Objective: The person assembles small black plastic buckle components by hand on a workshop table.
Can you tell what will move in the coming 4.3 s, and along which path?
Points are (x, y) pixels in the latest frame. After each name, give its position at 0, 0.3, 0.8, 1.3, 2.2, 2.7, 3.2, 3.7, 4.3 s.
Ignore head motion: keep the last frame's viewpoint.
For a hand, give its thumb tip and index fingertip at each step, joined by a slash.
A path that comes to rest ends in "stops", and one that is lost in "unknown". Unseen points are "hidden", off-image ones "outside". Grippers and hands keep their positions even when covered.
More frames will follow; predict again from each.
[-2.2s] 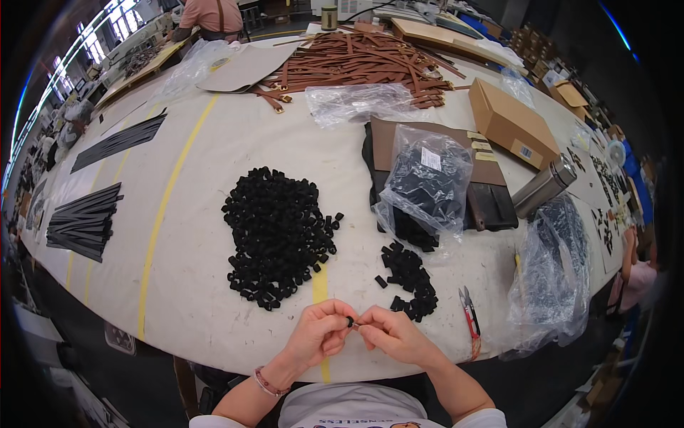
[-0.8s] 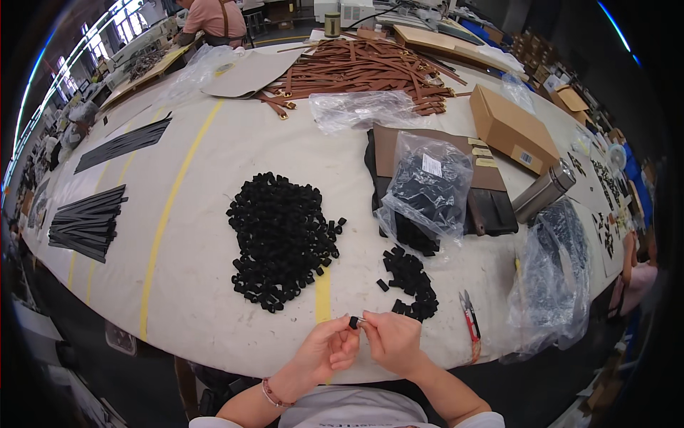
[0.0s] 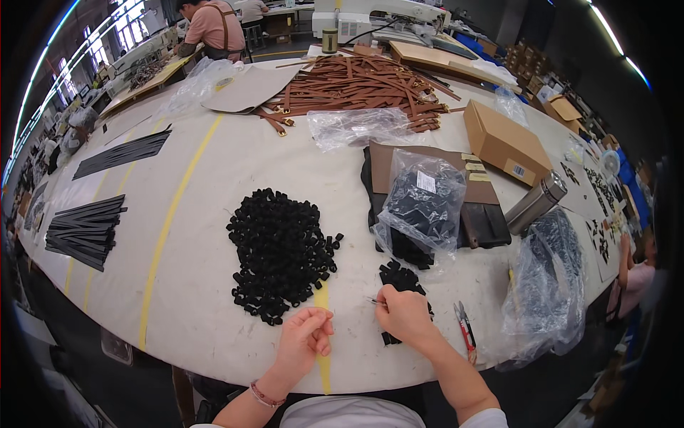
metal tweezers: (378, 302) (376, 317) (380, 331) (365, 347) (386, 332) (382, 328) (380, 333) (375, 335) (371, 343)
small black loop piece: (364, 315) (358, 322) (361, 326) (360, 338) (363, 338) (360, 329) (360, 325) (360, 330) (357, 336)
left hand: (318, 311)/(326, 316) (353, 325)/(356, 323) (358, 332)/(359, 332) (355, 329)/(354, 335) (357, 346)/(359, 341) (352, 330)/(354, 333) (347, 336)/(353, 333) (346, 329)/(348, 325) (352, 333)/(353, 331)
right hand: (381, 304)/(386, 301) (362, 325)/(361, 325) (366, 331)/(368, 327) (366, 339)/(366, 332) (368, 336)/(365, 330) (362, 332)/(361, 325) (362, 330)/(366, 323) (362, 331)/(360, 326) (363, 336)/(365, 334)

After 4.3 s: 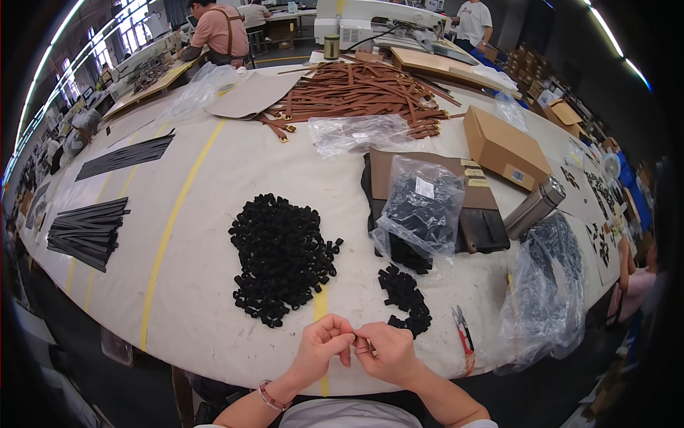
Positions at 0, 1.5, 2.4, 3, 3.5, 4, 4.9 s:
metal tweezers: (369, 346) (372, 341) (359, 338) (358, 346) (365, 325) (356, 337) (389, 338)
small black loop piece: (354, 338) (357, 350) (350, 336) (352, 343) (355, 326) (348, 338) (306, 308)
left hand: (349, 335)/(351, 334) (356, 350)/(353, 346) (345, 339)/(354, 334) (347, 344)/(357, 339) (343, 335)/(352, 337) (342, 339)/(354, 350) (312, 316)/(319, 323)
right hand: (361, 339)/(362, 336) (359, 352)/(365, 348) (364, 344)/(361, 343) (364, 350)/(368, 350) (363, 330)/(370, 323) (362, 341)/(360, 332) (387, 344)/(391, 335)

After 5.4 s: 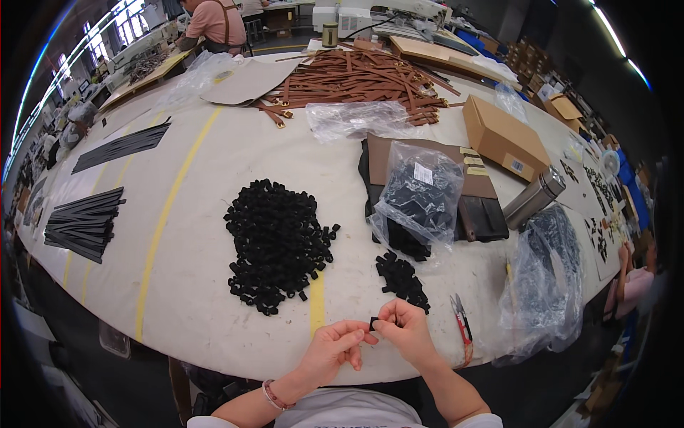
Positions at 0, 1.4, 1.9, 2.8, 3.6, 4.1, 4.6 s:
metal tweezers: (395, 319) (372, 331) (373, 344) (373, 333) (352, 327) (351, 336) (352, 338)
small black loop piece: (374, 323) (355, 327) (355, 334) (356, 344) (343, 325) (342, 332) (346, 335)
left hand: (358, 331)/(368, 328) (350, 332)/(347, 333) (350, 331)/(352, 336) (350, 347)/(347, 345) (336, 325)/(344, 320) (334, 331)/(343, 328) (340, 335)/(350, 332)
right hand: (375, 325)/(379, 323) (362, 330)/(363, 326) (361, 336)/(363, 332) (360, 344)/(358, 338) (361, 333)/(356, 333) (356, 340)/(354, 340) (358, 343)/(360, 341)

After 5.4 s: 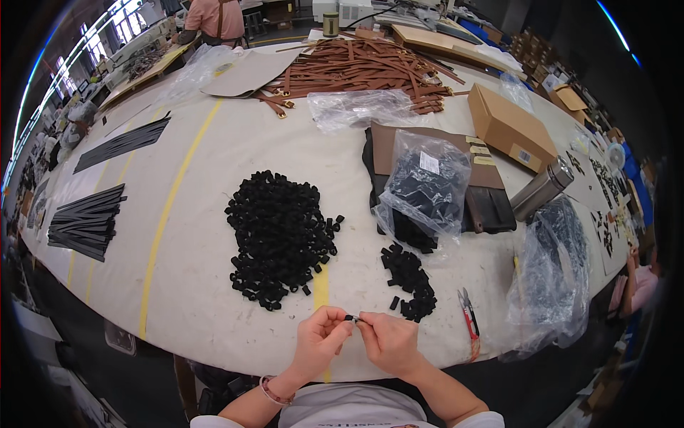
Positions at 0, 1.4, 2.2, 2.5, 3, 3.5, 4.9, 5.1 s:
metal tweezers: (359, 320) (372, 313) (378, 329) (380, 319) (385, 325) (387, 325) (384, 326) (379, 331)
small black loop piece: (349, 318) (316, 297) (313, 308) stops
small black loop piece: (362, 320) (362, 320) (355, 333) (356, 327) (359, 325) (360, 330) (359, 338) (362, 346)
left hand: (346, 322)/(348, 321) (315, 305)/(311, 301) (349, 331)/(351, 329) (343, 325)/(345, 322) (347, 327)/(355, 324) (351, 328)/(355, 330) (354, 345)/(352, 341) (356, 349)/(355, 347)
right hand: (362, 323)/(365, 316) (368, 316)/(370, 312) (361, 336)/(363, 332) (364, 332)/(363, 322) (365, 329)/(364, 325) (366, 334)/(364, 328) (364, 335)/(363, 332) (366, 347)/(369, 342)

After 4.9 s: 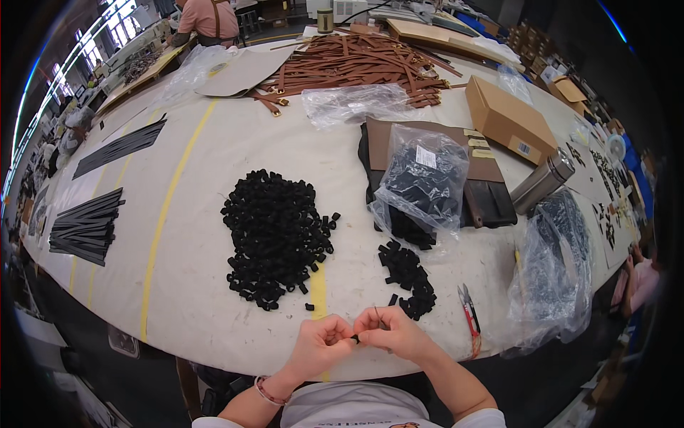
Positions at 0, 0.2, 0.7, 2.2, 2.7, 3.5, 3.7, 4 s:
metal tweezers: (382, 324) (376, 330) (367, 325) (356, 344) (351, 322) (370, 326) (408, 300) (393, 300)
small black loop piece: (355, 338) (358, 347) (346, 328) (351, 340) (346, 322) (350, 318) (324, 301) hidden
left hand: (352, 344)/(349, 340) (354, 349)/(353, 346) (345, 328)/(339, 326) (345, 337)/(355, 337) (340, 320)/(348, 315) (339, 316)/(347, 331) (328, 305)/(319, 309) (333, 307)/(336, 278)
right hand: (362, 334)/(361, 331) (364, 346)/(367, 341) (356, 332)/(360, 324) (362, 347)/(365, 352) (357, 330)/(358, 329) (361, 328)/(368, 311) (397, 307)/(401, 292) (399, 304)/(400, 297)

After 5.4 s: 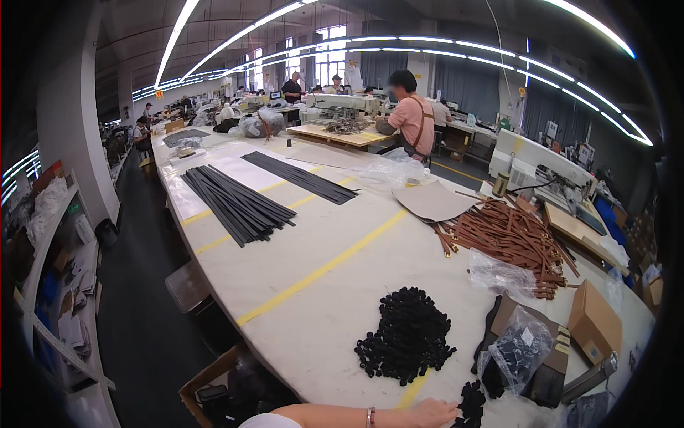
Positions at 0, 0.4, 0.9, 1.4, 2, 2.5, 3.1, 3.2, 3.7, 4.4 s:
metal tweezers: hidden (454, 427) (453, 427) (448, 426) outside outside outside (450, 421) outside (432, 417)
small black loop piece: hidden hidden (438, 411) (435, 414) (434, 419) (431, 420) (429, 420) (429, 424) outside (427, 413)
left hand: (450, 422)/(453, 416) (437, 407)/(439, 404) (431, 407)/(434, 411) (430, 413)/(431, 417) (433, 421)/(429, 418) (427, 424)/(425, 423) (425, 421)/(425, 422) (423, 426)/(423, 426) outside (424, 410)/(430, 409)
right hand: outside outside/(452, 426) (440, 420)/(446, 416) (435, 419)/(437, 416) (438, 420)/(441, 418) (431, 426)/(437, 424) (433, 422)/(438, 420) (436, 419)/(435, 419) outside (433, 422)/(431, 421)

